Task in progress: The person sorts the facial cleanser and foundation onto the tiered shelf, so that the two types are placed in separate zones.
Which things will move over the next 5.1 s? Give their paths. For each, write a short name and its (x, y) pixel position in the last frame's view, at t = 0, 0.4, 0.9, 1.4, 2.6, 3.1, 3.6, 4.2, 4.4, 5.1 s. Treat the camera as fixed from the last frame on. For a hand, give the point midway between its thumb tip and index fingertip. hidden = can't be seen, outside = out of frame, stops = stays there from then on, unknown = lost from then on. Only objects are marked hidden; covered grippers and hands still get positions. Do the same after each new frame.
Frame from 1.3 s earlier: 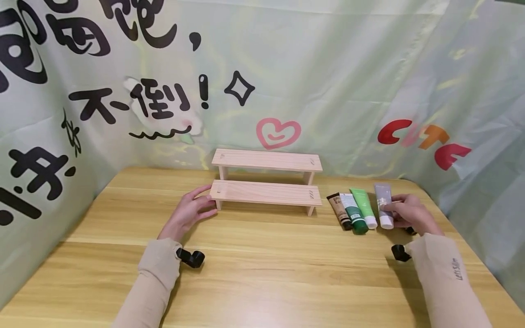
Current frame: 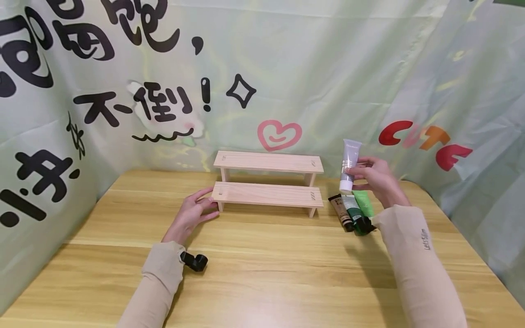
lavender cleanser tube: (349, 166) (334, 159) (312, 156) (286, 150) (250, 137) (242, 135) stops
right hand: (355, 164) (339, 159) (317, 156) (292, 152) (253, 140) (248, 139) (275, 141) (328, 151) (337, 155) (360, 167)

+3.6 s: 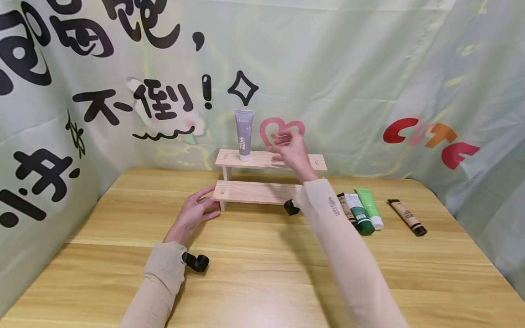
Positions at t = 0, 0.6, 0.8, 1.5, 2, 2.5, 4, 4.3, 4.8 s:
light green cleanser tube: (370, 208) (370, 208) (370, 208) (370, 208) (370, 208) (370, 208) (373, 196) (372, 187) (366, 174)
right hand: (277, 140) (332, 149) (341, 153) (364, 166) (375, 178) (382, 189) (383, 191) (381, 183) (375, 170)

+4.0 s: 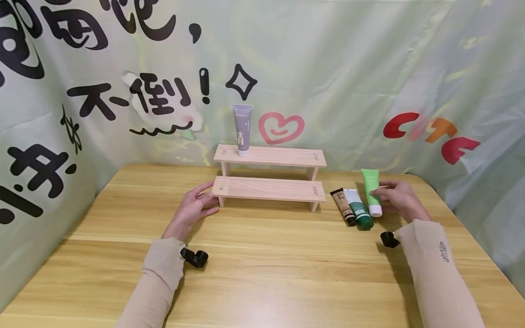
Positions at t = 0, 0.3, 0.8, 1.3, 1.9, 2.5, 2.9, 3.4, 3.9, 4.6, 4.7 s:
light green cleanser tube: (372, 192) (372, 183) (366, 170) (359, 160) (347, 146) (325, 134) (303, 132) (279, 131) stops
right hand: (383, 187) (380, 179) (375, 166) (367, 157) (356, 143) (332, 133) (311, 131) (287, 129) (282, 131) (323, 140) (330, 142)

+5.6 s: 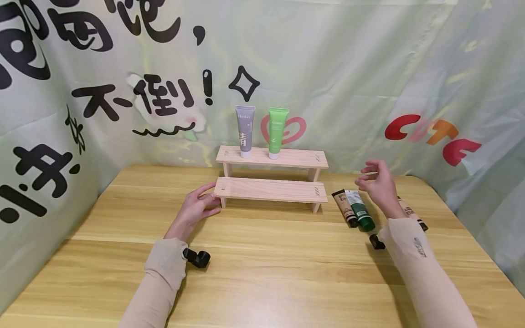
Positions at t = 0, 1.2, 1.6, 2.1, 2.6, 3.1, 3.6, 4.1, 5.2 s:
white and dark green tube: (360, 210) (359, 209) (357, 204) (359, 188) (352, 170) (343, 159) (334, 149) (304, 182) (303, 283)
right hand: (366, 171) (364, 199) (364, 195) (366, 178) (362, 161) (353, 150) (346, 139) (310, 150) (305, 249)

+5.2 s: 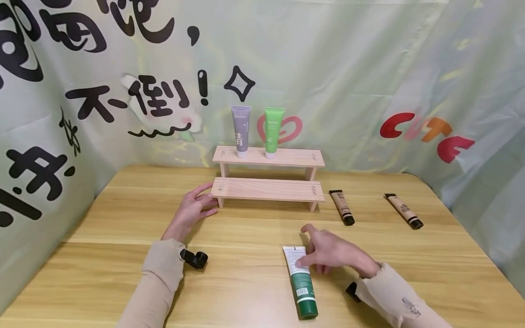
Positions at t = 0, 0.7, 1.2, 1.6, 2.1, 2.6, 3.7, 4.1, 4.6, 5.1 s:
white and dark green tube: (300, 282) (298, 254) (304, 213) (305, 179) (306, 141) (301, 136) stops
right hand: (302, 248) (294, 245) (307, 200) (312, 166) (314, 130) (309, 128) (349, 171) (350, 187) (346, 198) (346, 195)

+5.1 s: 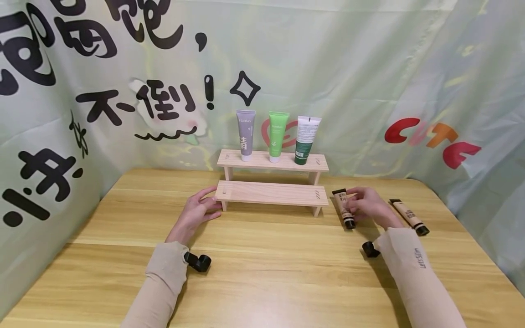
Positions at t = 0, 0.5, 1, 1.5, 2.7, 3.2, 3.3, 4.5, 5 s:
beige foundation tube, black cap: (345, 209) (341, 196) (327, 190) (299, 180) (258, 177) stops
right hand: (350, 199) (349, 185) (334, 179) (306, 174) (276, 176) (333, 179) (347, 182) (420, 203) (419, 211)

